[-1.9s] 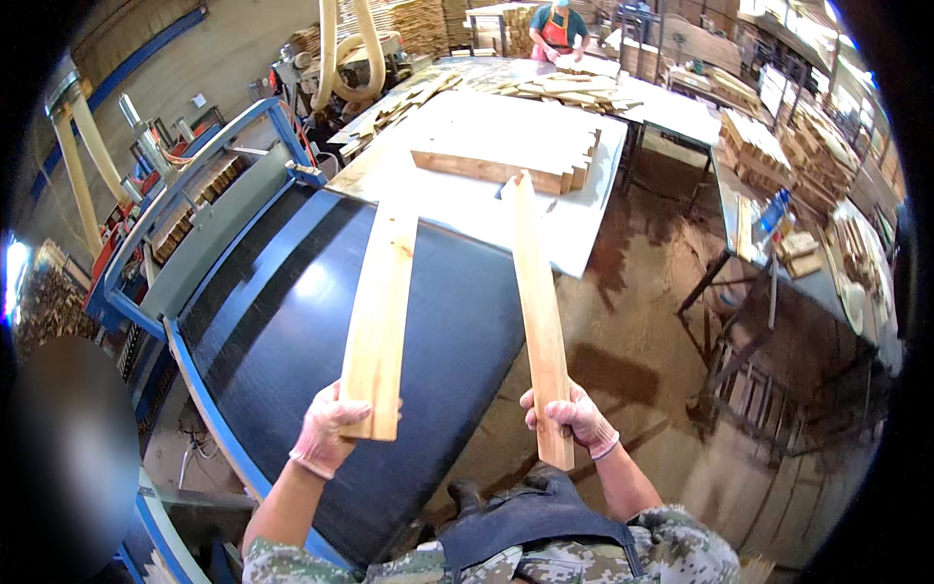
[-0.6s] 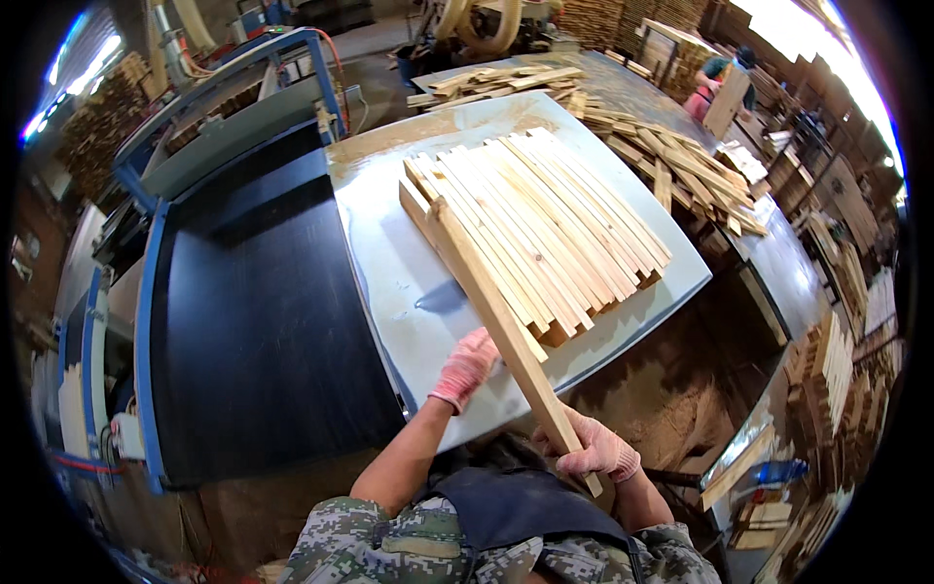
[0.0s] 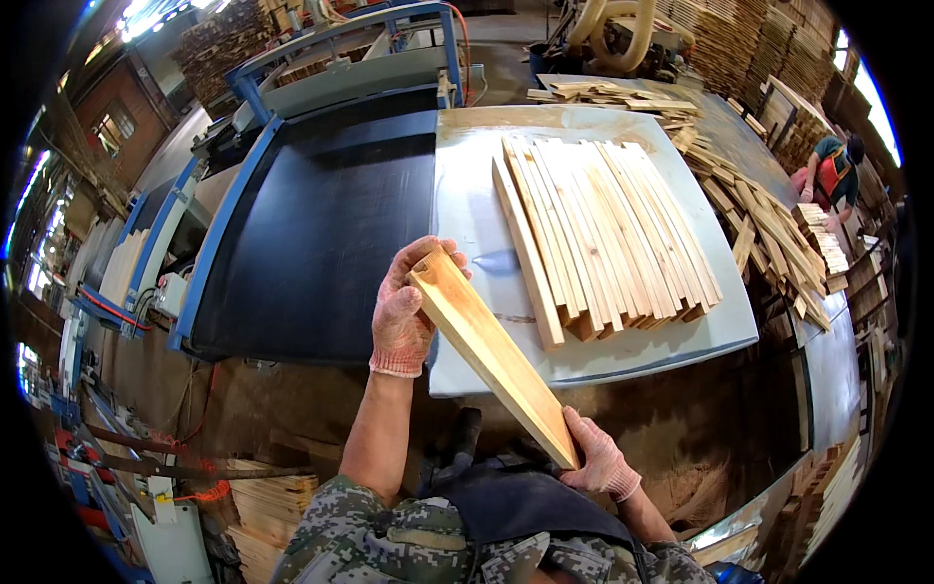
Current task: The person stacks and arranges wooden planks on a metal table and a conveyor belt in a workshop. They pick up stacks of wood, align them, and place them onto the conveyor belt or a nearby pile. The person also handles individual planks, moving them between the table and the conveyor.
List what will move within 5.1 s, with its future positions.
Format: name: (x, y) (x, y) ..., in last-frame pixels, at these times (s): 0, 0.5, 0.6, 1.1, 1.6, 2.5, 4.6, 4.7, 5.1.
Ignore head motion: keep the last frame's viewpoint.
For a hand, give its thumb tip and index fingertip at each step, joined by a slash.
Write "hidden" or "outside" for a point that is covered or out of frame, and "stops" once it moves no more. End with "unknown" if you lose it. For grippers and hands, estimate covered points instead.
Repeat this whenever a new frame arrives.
wooden plank with a knot at one end: (493, 355) (344, 314) (331, 308) (310, 311) (356, 345) (413, 227) (661, 122) (667, 129) (678, 217)
left hand: (418, 291)/(437, 239) (320, 270)/(345, 243) (315, 270)/(339, 238) (298, 303)/(318, 232) (324, 300)/(362, 282) (492, 306)/(471, 273) (586, 187)/(570, 164) (586, 201)/(559, 168) (522, 261)/(491, 247)
right hand: (558, 476)/(568, 407) (503, 462)/(514, 395) (495, 460)/(509, 395) (472, 467)/(498, 425) (495, 480)/(503, 442) (470, 347)/(492, 312) (640, 189)/(632, 190) (657, 191)/(648, 190) (686, 232)/(680, 247)

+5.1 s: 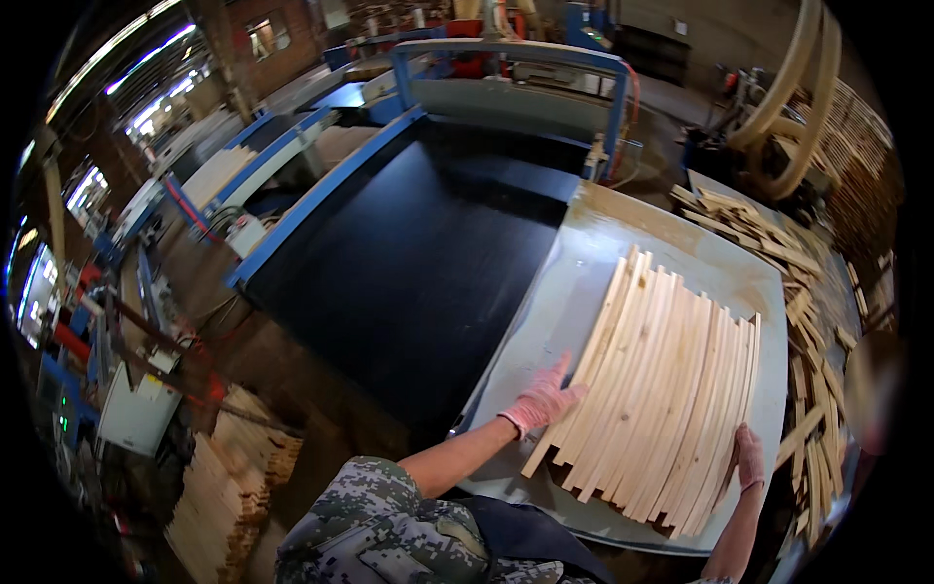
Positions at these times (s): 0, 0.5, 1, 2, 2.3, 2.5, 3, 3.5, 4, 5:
pale wooden plank: (587, 358) (551, 341) (348, 264) hidden hidden hidden hidden hidden hidden hidden
wooden plank with a knot at one end: (746, 416) (723, 409) (460, 309) (378, 269) (378, 269) (378, 269) hidden hidden hidden hidden
batch of wooden planks on edge: (664, 397) (629, 385) (394, 294) (328, 256) (328, 256) (328, 256) hidden hidden hidden hidden
left hand: (581, 390)/(561, 356) (558, 390)/(542, 338) (355, 300)/(350, 262) (311, 226)/(320, 210) (438, 409)/(468, 403) (536, 559)/(552, 552) outside/(667, 581) outside unknown
right hand: (745, 424)/(733, 432) (721, 409)/(712, 432) (498, 336)/(514, 349) (339, 383)/(351, 383) (473, 542)/(486, 545) outside outside outside outside unknown

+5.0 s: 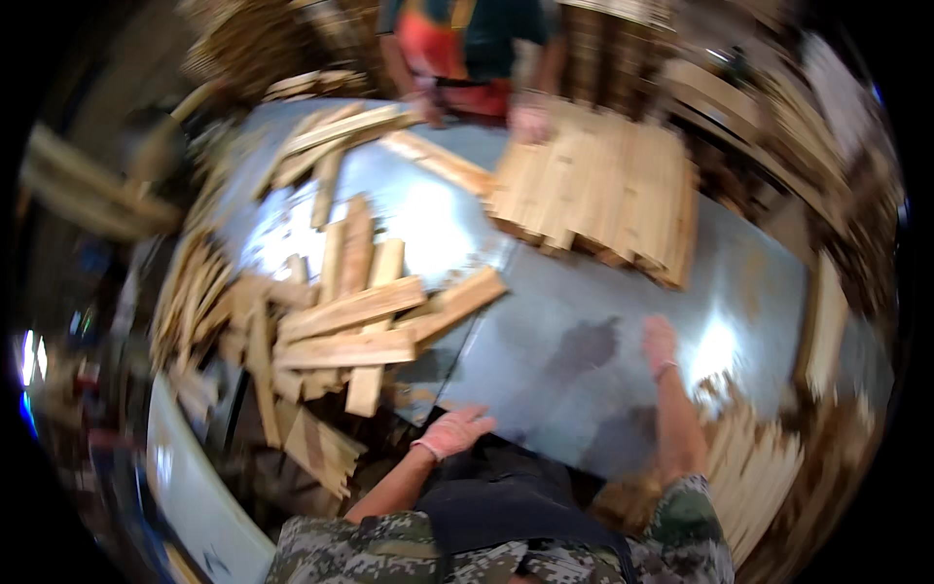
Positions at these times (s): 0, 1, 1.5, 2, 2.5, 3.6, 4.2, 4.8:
brown-grained wooden plank: (684, 226) (677, 223) (699, 277) (653, 273) (581, 318) (478, 282) (443, 237) (437, 200)
left hand: (486, 430)/(489, 418) (504, 421)/(496, 414) (531, 397)/(526, 383) (564, 338)/(572, 333) (485, 324)/(500, 315) (495, 328)/(501, 317) (446, 273)/(447, 268) (420, 225)/(425, 221)
right hand: (648, 321)/(643, 322) (666, 273)/(662, 274) (674, 338)/(668, 331) (566, 378)/(571, 360) (686, 352)/(698, 284) (546, 385)/(574, 343) (560, 398)/(578, 378) (631, 331)/(650, 327)

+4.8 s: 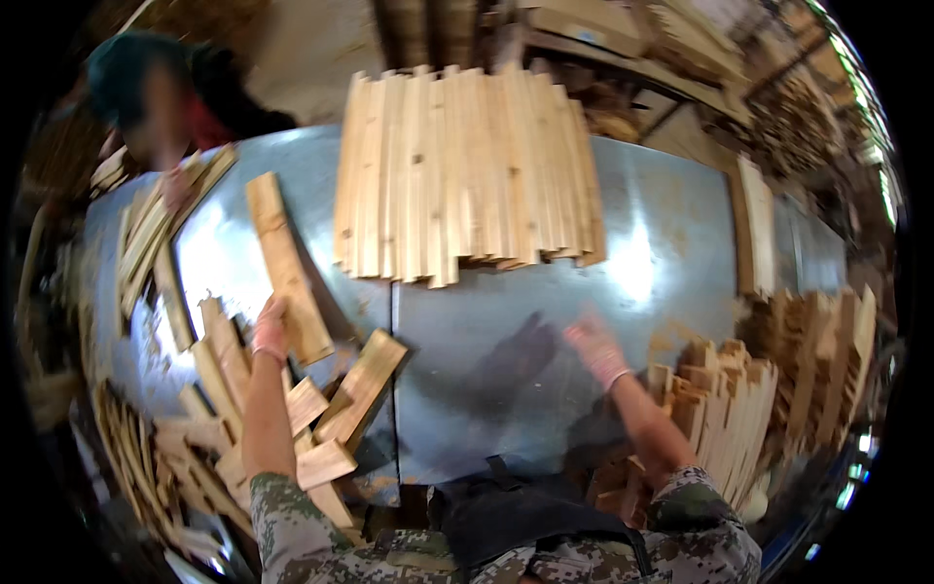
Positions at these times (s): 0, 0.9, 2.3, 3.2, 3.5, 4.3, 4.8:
brown-grained wooden plank: (287, 267) (291, 274) (338, 182) hidden hidden hidden hidden
batch of wooden planks on edge: (464, 172) (460, 170) (452, 178) (453, 185) (485, 188) (459, 214) (482, 249)
left hand: (284, 298)/(287, 288) (292, 297)/(288, 298) (383, 292)/(357, 282) (418, 277)/(382, 273) (465, 308)/(442, 308) (431, 260)/(402, 255) (447, 331)/(415, 320)
right hand: (568, 333)/(584, 312) (607, 236)/(619, 231) (569, 228)/(568, 218) (550, 206)/(555, 199) (579, 201)/(595, 187) (564, 175)/(570, 161) (578, 243)/(581, 223)

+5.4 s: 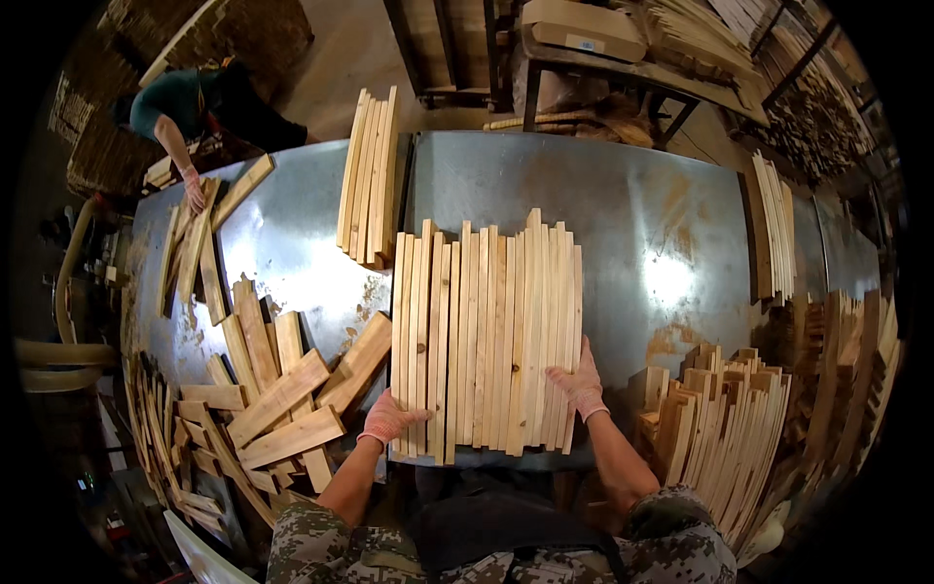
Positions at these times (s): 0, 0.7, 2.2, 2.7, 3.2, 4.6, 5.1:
batch of wooden planks on edge: (486, 339) (492, 340) (381, 547) outside outside outside outside
left hand: (425, 409)/(404, 390) (418, 357)/(408, 326) outside/(335, 571) outside unknown
right hand: (550, 369)/(586, 338) (585, 334)/(595, 316) (483, 561)/(460, 521) outside outside outside outside

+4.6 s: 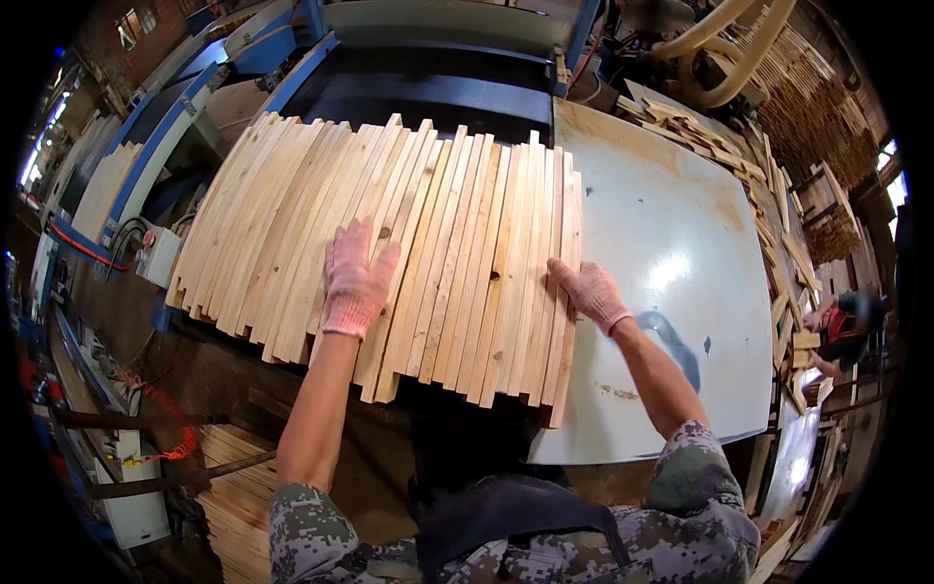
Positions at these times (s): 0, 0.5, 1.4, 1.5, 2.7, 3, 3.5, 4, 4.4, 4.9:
batch of wooden planks on edge: (474, 266) (475, 274) (470, 267) (464, 265) (452, 244) stops
yellowish wooden plank: hidden hidden (363, 242) (373, 243) (605, 328) (322, 271) (172, 435) (221, 304) (703, 346) hidden
reddish-tan wooden plank: (569, 299) (578, 301) (562, 291) (561, 289) (653, 324) (639, 325) (639, 325) (639, 325) (639, 325) hidden
left hand: (395, 249)/(364, 222) (429, 332)/(383, 289) (363, 340)/(364, 331) (371, 339)/(372, 329) (589, 380)/(582, 367) (337, 410)/(343, 383) (216, 489)/(211, 476) (293, 448)/(279, 413) (407, 461)/(399, 430) (389, 542)/(386, 539)
right hand: (553, 266)/(572, 290) (443, 153)/(446, 132) (551, 272)/(573, 265) (542, 277)/(564, 268) (662, 321)/(682, 300) (396, 256)/(400, 212) (148, 286)/(140, 261) (234, 416)/(259, 332) (670, 366)/(686, 338) (572, 321)/(571, 295)

